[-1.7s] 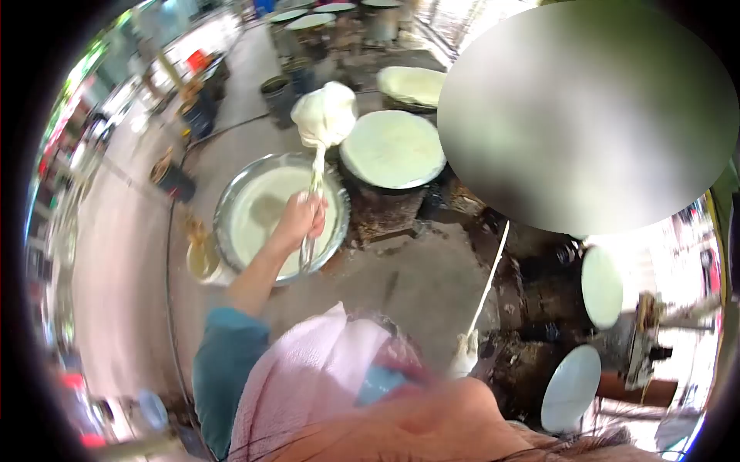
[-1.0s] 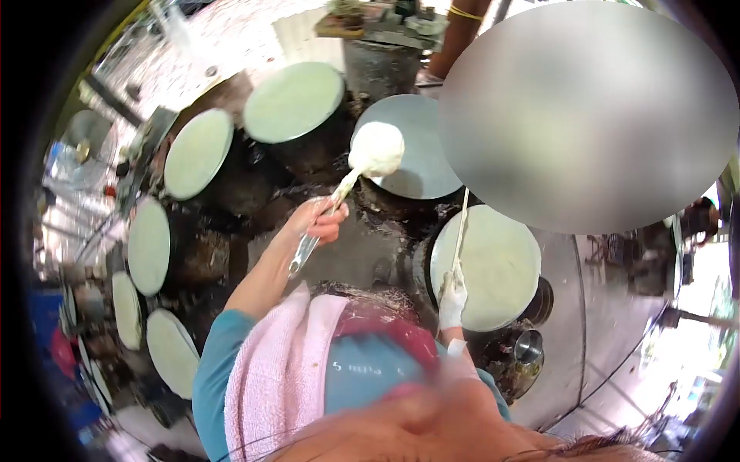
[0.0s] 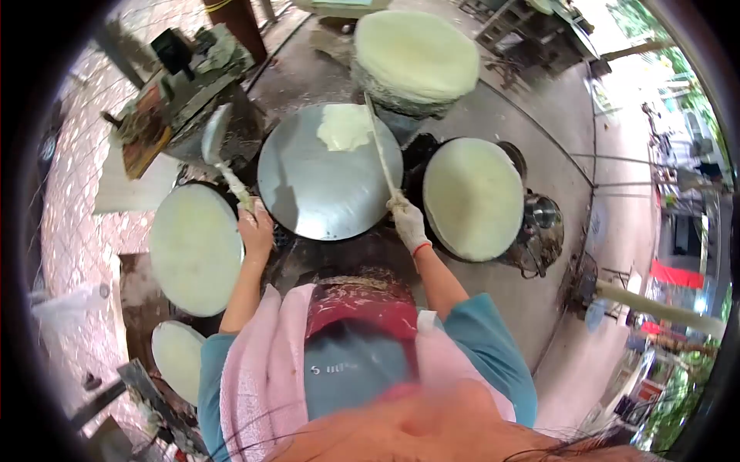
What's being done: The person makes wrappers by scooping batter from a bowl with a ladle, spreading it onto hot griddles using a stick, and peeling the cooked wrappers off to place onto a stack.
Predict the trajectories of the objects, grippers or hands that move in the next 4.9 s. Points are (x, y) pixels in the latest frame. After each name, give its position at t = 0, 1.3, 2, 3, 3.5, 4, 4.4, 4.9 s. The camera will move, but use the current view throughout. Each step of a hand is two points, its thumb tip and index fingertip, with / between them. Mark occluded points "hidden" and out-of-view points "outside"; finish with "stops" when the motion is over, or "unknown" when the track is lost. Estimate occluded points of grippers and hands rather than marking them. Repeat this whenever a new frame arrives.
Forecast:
metal ladle: (230, 176) (252, 237) (246, 236) (251, 256) (210, 288) (256, 282) (281, 271) (288, 271)
long flat wooden spreading stick: (383, 159) (337, 161) (340, 162) (317, 211) (336, 229) (367, 212) (382, 186) (367, 133)
left hand: (260, 202)/(260, 201) (280, 257)/(284, 266) (266, 251)/(263, 261) (256, 295)/(248, 289) (230, 318)/(231, 315) (282, 311)/(283, 312) (308, 301)/(309, 305) (314, 301)/(313, 304)
right hand: (389, 201)/(386, 198) (387, 179)/(380, 177) (386, 164)/(380, 163) (322, 234)/(319, 240) (329, 242)/(326, 246) (367, 232)/(372, 232) (398, 220)/(400, 216) (386, 157)/(395, 141)

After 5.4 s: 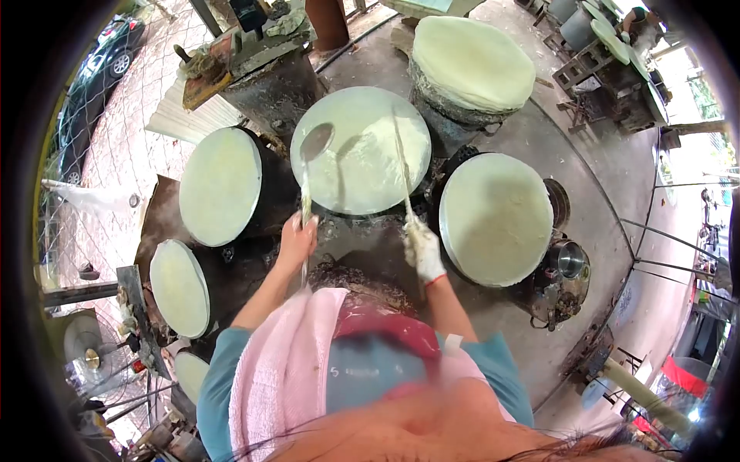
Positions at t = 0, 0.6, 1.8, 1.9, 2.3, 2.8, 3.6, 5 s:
metal ladle: (305, 191) (346, 150) (311, 133) (324, 157) (342, 205) (332, 126) (394, 100) (456, 212)
long flat wooden spreading stick: (405, 179) (372, 210) (462, 188) (453, 184) (488, 170) (512, 129) (535, 86) (536, 241)
thin round cooked wrapper: (496, 219) (496, 219) (496, 219) (498, 220) (515, 193) (535, 70) (473, 62) (472, 64)
left hand: (315, 217)/(313, 225) (346, 162)/(343, 166) (284, 171)/(302, 180) (295, 183)/(314, 190) (323, 221)/(340, 229) (317, 142)/(334, 150) (390, 123)/(400, 139) (452, 246)/(448, 248)
right hand: (412, 225)/(409, 223) (371, 233)/(367, 233) (439, 255)/(479, 235) (448, 246)/(482, 223) (523, 216)/(525, 201) (578, 25)/(573, 11) (522, 89)/(530, 89) (534, 273)/(528, 269)

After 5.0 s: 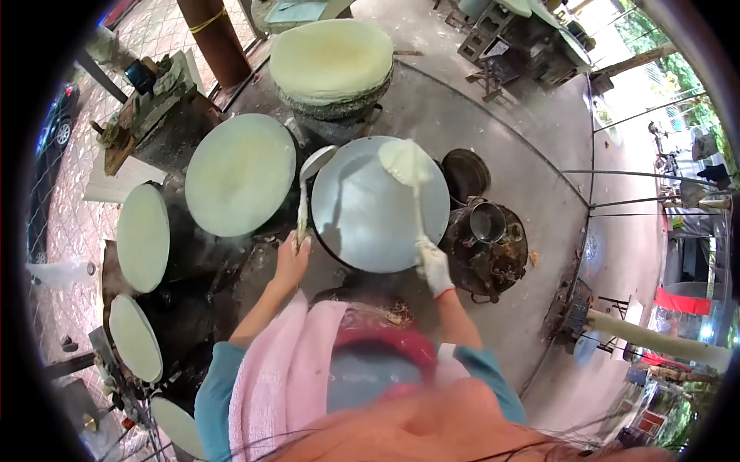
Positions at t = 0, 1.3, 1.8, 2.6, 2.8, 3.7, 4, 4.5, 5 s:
metal ladle: (303, 206) (309, 269) (299, 274) (357, 292) (330, 292) (303, 335) (332, 341) (351, 334) (365, 307)
long flat wooden spreading stick: (417, 210) (401, 200) (408, 187) (425, 246) (401, 255) (426, 230) (434, 234) (423, 178) (465, 220)
left hand: (307, 238)/(306, 242) (330, 289)/(334, 298) (319, 291)/(319, 301) (353, 321)/(347, 323) (338, 326)/(333, 320) (328, 354)/(331, 355) (359, 357)/(361, 359) (376, 352)/(378, 353) (389, 328)/(390, 331)
right hand: (423, 244)/(418, 242) (444, 215)/(436, 209) (438, 199)/(430, 197) (463, 250)/(455, 249) (401, 280)/(400, 283) (430, 261)/(431, 265) (452, 258)/(453, 258) (454, 211)/(457, 195) (465, 255)/(463, 246)

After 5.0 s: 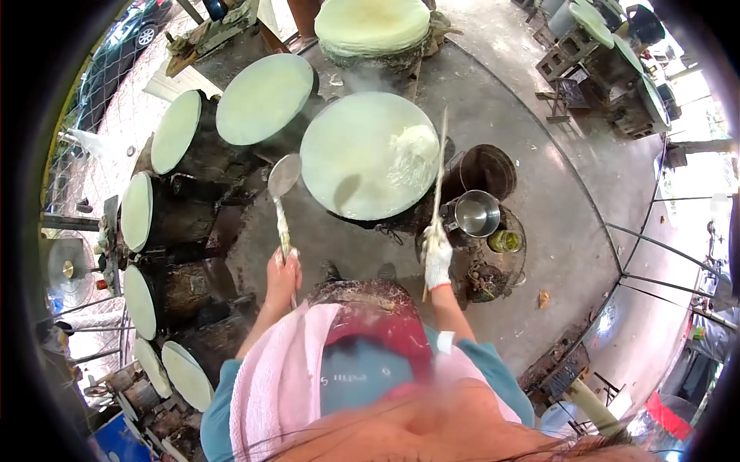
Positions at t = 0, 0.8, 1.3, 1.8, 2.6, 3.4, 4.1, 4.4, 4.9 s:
metal ladle: (281, 219) (361, 160) (320, 178) (184, 255) (163, 399) (210, 447) (197, 434) (210, 439) (255, 419)
long flat wooden spreading stick: (438, 191) (391, 202) (420, 199) (315, 209) (147, 342) (119, 392) (167, 389) (170, 396) (196, 391)
thin round cooked wrapper: (187, 375) (187, 375) (187, 375) (187, 375) (187, 375) (149, 373) stops
left hand: (295, 250)/(296, 255) (366, 172)/(365, 178) (310, 192)/(319, 198) (188, 265)/(190, 269) (169, 401)/(166, 394) (214, 447)/(209, 441) (198, 433)/(192, 428) (211, 438)/(205, 433) (263, 419)/(265, 419)
right hand: (425, 227)/(427, 218) (392, 244)/(388, 240) (415, 224)/(411, 224) (349, 248)/(350, 236) (156, 341)/(158, 338) (125, 379)/(125, 380) (154, 377)/(153, 380) (155, 381)/(155, 384) (188, 372)/(183, 372)

